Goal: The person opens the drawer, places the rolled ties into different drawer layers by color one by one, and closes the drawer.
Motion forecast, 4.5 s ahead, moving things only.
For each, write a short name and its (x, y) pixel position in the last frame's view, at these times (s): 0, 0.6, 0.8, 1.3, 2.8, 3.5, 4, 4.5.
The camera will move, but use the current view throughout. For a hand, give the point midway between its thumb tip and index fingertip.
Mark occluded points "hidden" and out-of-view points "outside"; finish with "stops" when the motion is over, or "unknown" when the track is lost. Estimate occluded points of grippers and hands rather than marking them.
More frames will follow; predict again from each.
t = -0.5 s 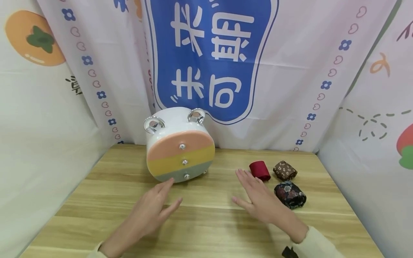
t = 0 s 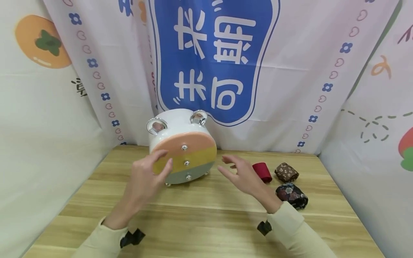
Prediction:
peach-pink drawer with silver knob: (183, 145) (183, 145) (183, 145) (183, 145) (182, 145) (183, 148) (184, 152) (185, 156)
left hand: (164, 156) (140, 128) (144, 129) (153, 128) (155, 130) stops
right hand: (213, 162) (192, 159) (186, 156) (179, 153) (179, 152) (181, 156) (182, 161) (184, 165)

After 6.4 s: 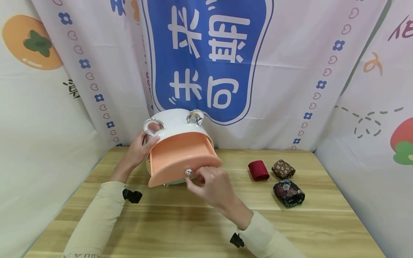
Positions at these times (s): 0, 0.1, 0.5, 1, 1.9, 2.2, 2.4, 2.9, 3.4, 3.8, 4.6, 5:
rolled red tie: (258, 170) (258, 170) (258, 170) (258, 170) (258, 168) (259, 167) (258, 167) (255, 161) (245, 149) (228, 142) (203, 134) (192, 136)
right hand: (188, 179) (194, 180) (219, 172) (243, 169) (251, 167) (252, 168) (252, 168) (250, 165) (241, 153) (225, 145) (199, 137) (189, 139)

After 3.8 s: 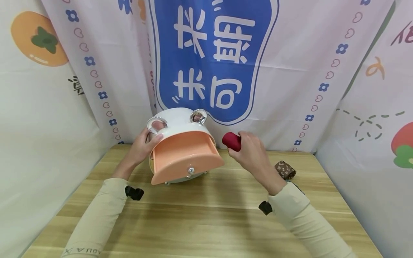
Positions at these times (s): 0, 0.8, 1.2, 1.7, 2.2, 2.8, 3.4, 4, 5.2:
rolled red tie: (232, 141) (208, 133) (197, 134) (190, 138) (186, 141) (185, 142) (185, 143) (184, 146) (181, 149)
right hand: (228, 145) (203, 136) (193, 138) (185, 143) (181, 145) (180, 144) (181, 142) (185, 143) (199, 166)

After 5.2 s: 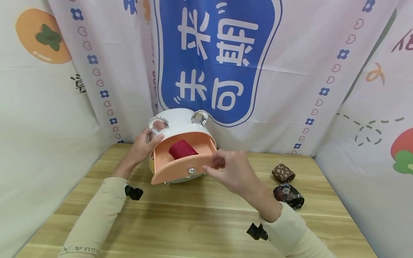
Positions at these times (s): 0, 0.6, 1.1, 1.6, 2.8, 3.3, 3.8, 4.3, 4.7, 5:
peach-pink drawer with silver knob: (187, 165) (187, 165) (188, 165) (187, 158) (183, 144) stops
right hand: (201, 167) (187, 181) (180, 177) (178, 169) (175, 153) (176, 154) (182, 164) (180, 165) (181, 167) (182, 169)

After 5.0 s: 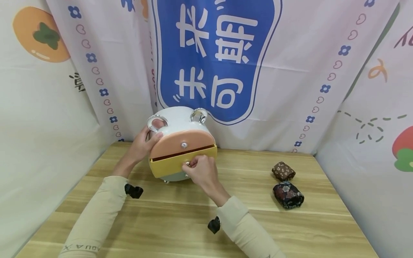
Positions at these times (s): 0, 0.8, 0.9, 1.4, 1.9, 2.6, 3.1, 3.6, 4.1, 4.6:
yellow drawer with silver knob: (183, 163) (187, 175) (187, 175) (189, 181) stops
right hand: (181, 168) (185, 181) (186, 182) (187, 188) (194, 192) (254, 176) (285, 167) (287, 170) (281, 170) (279, 171)

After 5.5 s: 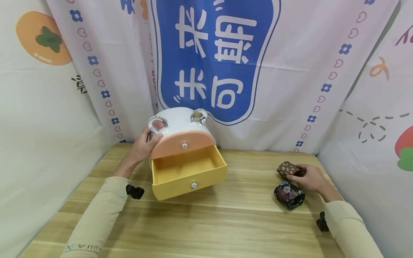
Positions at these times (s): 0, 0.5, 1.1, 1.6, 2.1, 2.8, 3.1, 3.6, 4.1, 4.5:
rolled brown patterned tie: (288, 170) (296, 168) (299, 165) (290, 165) (273, 162) (245, 151) (233, 148) (213, 149) (198, 154) (191, 160)
right hand: (284, 170) (293, 168) (296, 165) (286, 164) (270, 161) (244, 151) (231, 149) (212, 149) (198, 155) (191, 161)

